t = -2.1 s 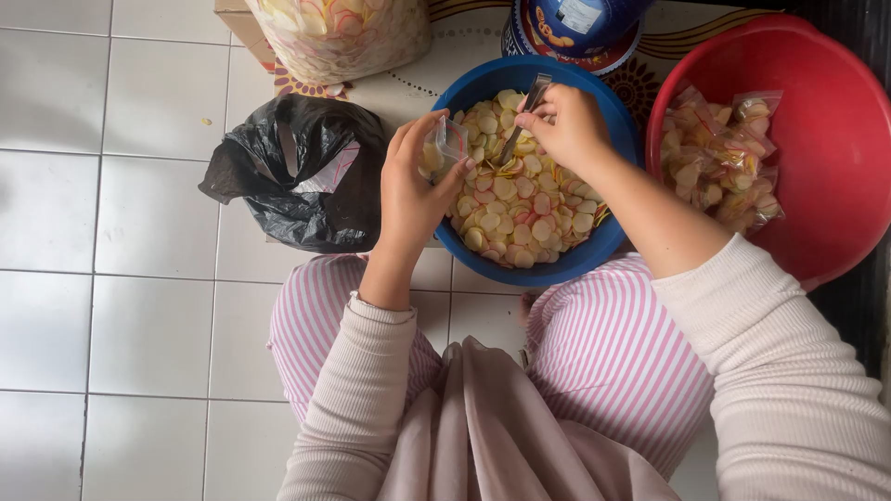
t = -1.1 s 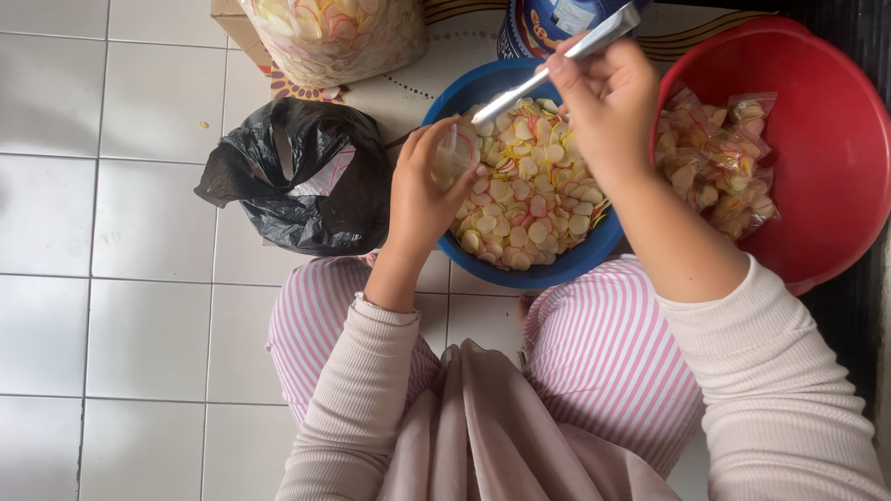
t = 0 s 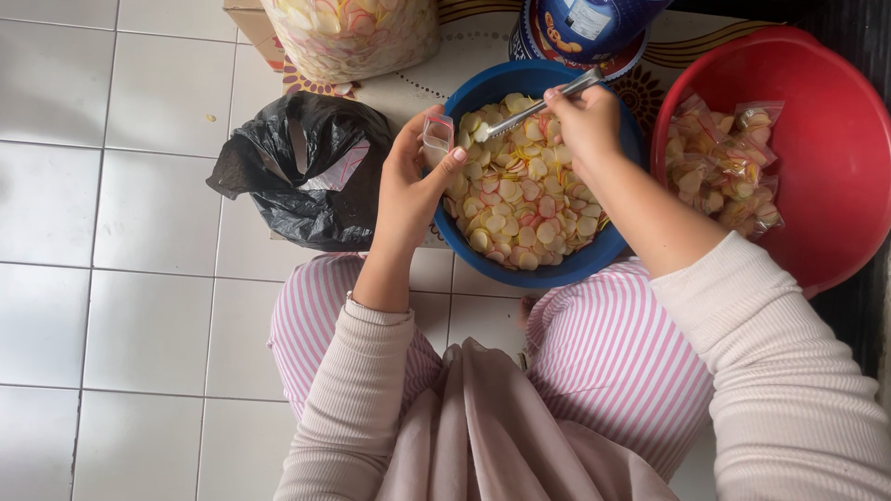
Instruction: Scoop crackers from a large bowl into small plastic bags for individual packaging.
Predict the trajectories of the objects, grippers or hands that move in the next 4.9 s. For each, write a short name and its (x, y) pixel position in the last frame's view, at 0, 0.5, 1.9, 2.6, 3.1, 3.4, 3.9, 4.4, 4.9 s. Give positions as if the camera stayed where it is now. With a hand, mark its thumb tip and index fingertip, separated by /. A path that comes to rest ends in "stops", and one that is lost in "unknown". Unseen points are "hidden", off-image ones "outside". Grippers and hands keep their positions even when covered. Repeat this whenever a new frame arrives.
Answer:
metal tongs: (542, 104) (542, 90) (515, 115) (538, 110) (525, 114) (511, 111) (490, 131) (563, 67) (550, 87)
small clear plastic bag: (437, 141) (446, 145) (472, 154) (443, 144) (439, 145) (440, 145) (442, 145) (445, 146) (455, 142)
left hand: (463, 150)/(443, 111) (474, 158)/(447, 116) (495, 173)/(478, 124) (471, 157)/(445, 115) (471, 156)/(439, 111) (469, 156)/(442, 115) (470, 157)/(446, 115) (470, 162)/(446, 117) (487, 149)/(451, 109)
right hand: (547, 93)/(549, 93) (545, 86)/(548, 81) (502, 119)/(510, 115) (542, 101)/(546, 99) (534, 98)/(536, 100) (507, 108)/(510, 100) (479, 135)/(479, 129) (569, 53)/(576, 54) (555, 76)/(562, 80)

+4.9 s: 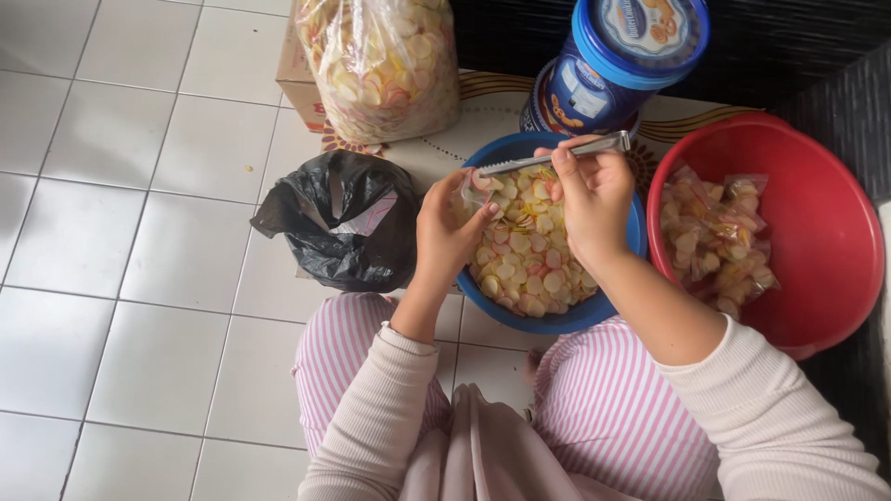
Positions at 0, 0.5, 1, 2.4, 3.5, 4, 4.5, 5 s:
metal tongs: (553, 156) (518, 181) (556, 153) (535, 168) (550, 171) (525, 182) (517, 189) (555, 155)
left hand: (497, 205)/(466, 170) (498, 211)/(472, 176) (502, 220)/(478, 185) (486, 213)/(462, 177) (494, 213)/(465, 176) (478, 207)/(450, 173) (478, 206)/(448, 171) (476, 216)/(455, 177)
right hand: (557, 147)/(563, 151) (507, 185)/(515, 176) (563, 145)/(577, 140) (529, 174)/(539, 167) (547, 163)/(566, 165) (522, 186)/(531, 167) (508, 194)/(512, 184) (551, 149)/(570, 149)

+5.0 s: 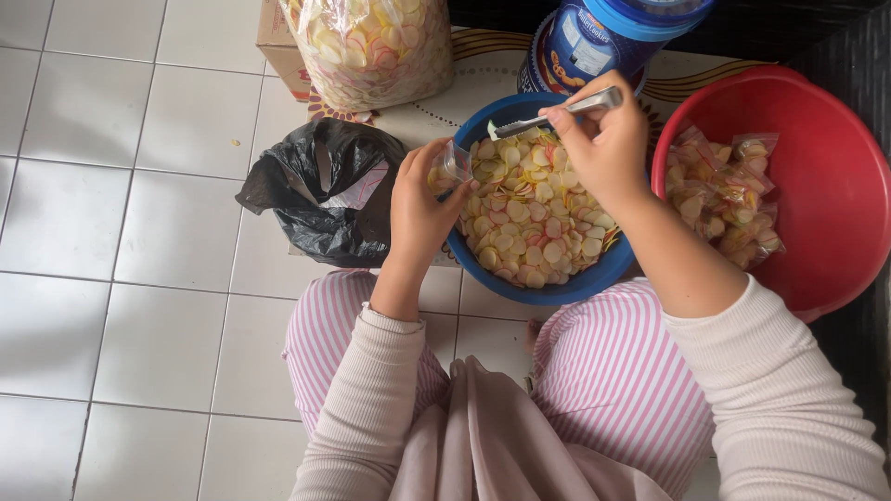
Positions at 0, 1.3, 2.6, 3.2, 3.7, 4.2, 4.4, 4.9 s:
metal tongs: (555, 114) (535, 131) (542, 148) (608, 115) (588, 146) (597, 131) (598, 123) (578, 135)
small clear plastic bag: (450, 167) (443, 179) (472, 174) (489, 166) (495, 168) (477, 171) (476, 172) (483, 176)
left hand: (473, 183)/(450, 143) (463, 199)/(446, 153) (500, 188)/(485, 147) (516, 181)/(492, 142) (522, 187)/(498, 148) (501, 184)/(481, 150) (499, 186)/(480, 149) (505, 192)/(491, 147)
right hand: (551, 108)/(572, 107) (531, 139)/(528, 129) (533, 147)/(538, 148) (600, 114)/(615, 94) (584, 151)/(585, 131) (589, 129)/(582, 129) (590, 121)/(587, 124) (576, 126)/(574, 123)

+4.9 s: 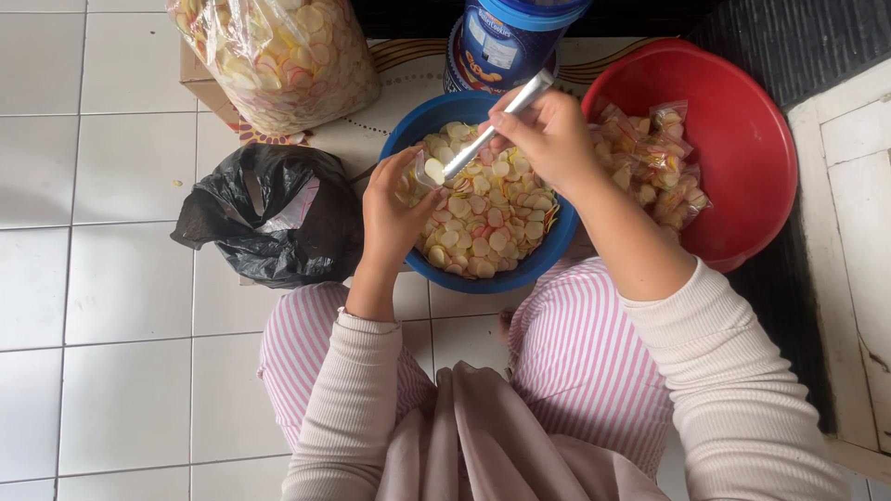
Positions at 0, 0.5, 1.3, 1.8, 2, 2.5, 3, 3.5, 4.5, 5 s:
metal tongs: (496, 127) (507, 101) (507, 112) (483, 136) (484, 131) (497, 109) (475, 131) (507, 125) (501, 124) (488, 141)
right hand: (491, 119)/(490, 116) (501, 100)/(500, 93) (501, 107)/(500, 108) (476, 137)/(476, 135) (477, 130)/(475, 131) (493, 104)/(491, 106) (464, 133)/(464, 131) (501, 135)/(496, 115) (498, 133)/(487, 119) (481, 149)/(468, 140)

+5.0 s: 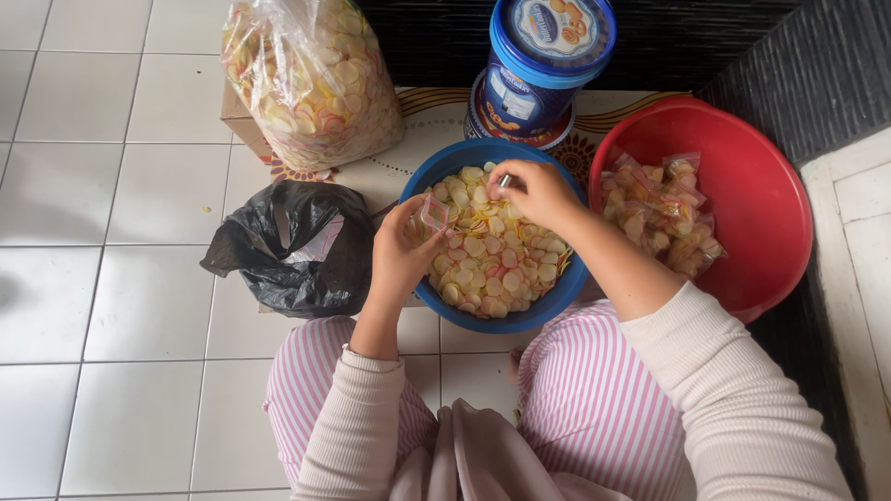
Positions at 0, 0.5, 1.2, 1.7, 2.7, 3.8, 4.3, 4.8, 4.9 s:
metal tongs: (505, 182) (509, 180) (556, 182) (512, 182) (524, 171) (510, 174) (529, 146) (493, 163) (490, 165)
left hand: (458, 230)/(428, 197) (453, 227)/(425, 194) (452, 231)/(426, 199) (452, 230)/(426, 198) (448, 228)/(430, 197) (460, 232)/(435, 199) (450, 236)/(432, 199) (465, 240)/(447, 202) (468, 237)/(448, 199)
right hand: (498, 190)/(486, 181) (506, 186)/(500, 169) (548, 178)/(548, 168) (510, 179)/(508, 166) (528, 164)/(529, 150) (501, 174)/(510, 166) (525, 139)/(537, 129) (486, 160)/(496, 145) (482, 161)/(492, 140)

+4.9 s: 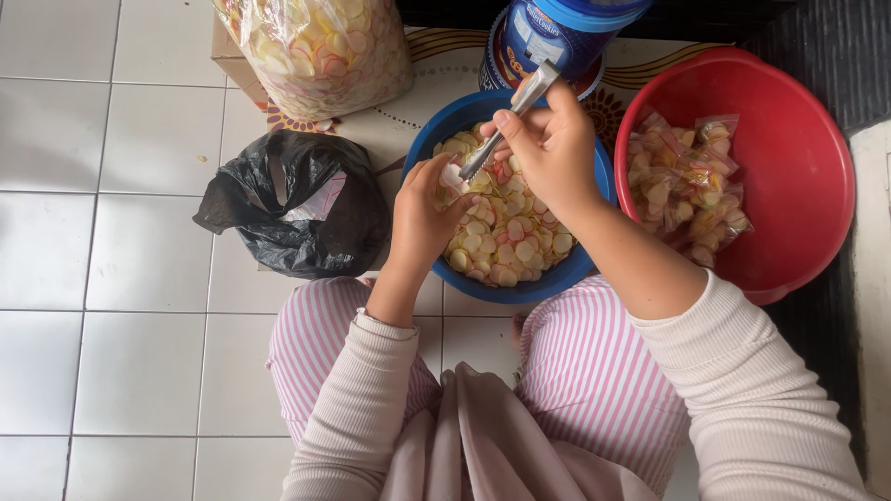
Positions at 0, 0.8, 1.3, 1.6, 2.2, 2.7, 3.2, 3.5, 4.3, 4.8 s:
metal tongs: (508, 121) (498, 140) (543, 118) (544, 118) (533, 123) (506, 153) (555, 109) (540, 126) (533, 132) (524, 150)
small clear plastic bag: (448, 185) (450, 189) (455, 188) (457, 194) (465, 209) (458, 212) (455, 192) (462, 206) stops
left hand: (478, 201)/(458, 158) (470, 200)/(459, 155) (472, 194)/(466, 161) (459, 194)/(481, 189) (485, 229)/(485, 207) (485, 231)/(476, 195) (462, 199)/(478, 179) (470, 210)/(486, 199) stops
right hand: (500, 116)/(512, 92) (494, 139)/(504, 118) (532, 119)/(550, 105) (544, 123)/(558, 100) (527, 121)/(542, 105) (492, 159)/(504, 137) (558, 108)/(570, 87) (535, 127)/(550, 108) (530, 136)/(543, 116) (514, 158)/(526, 144)

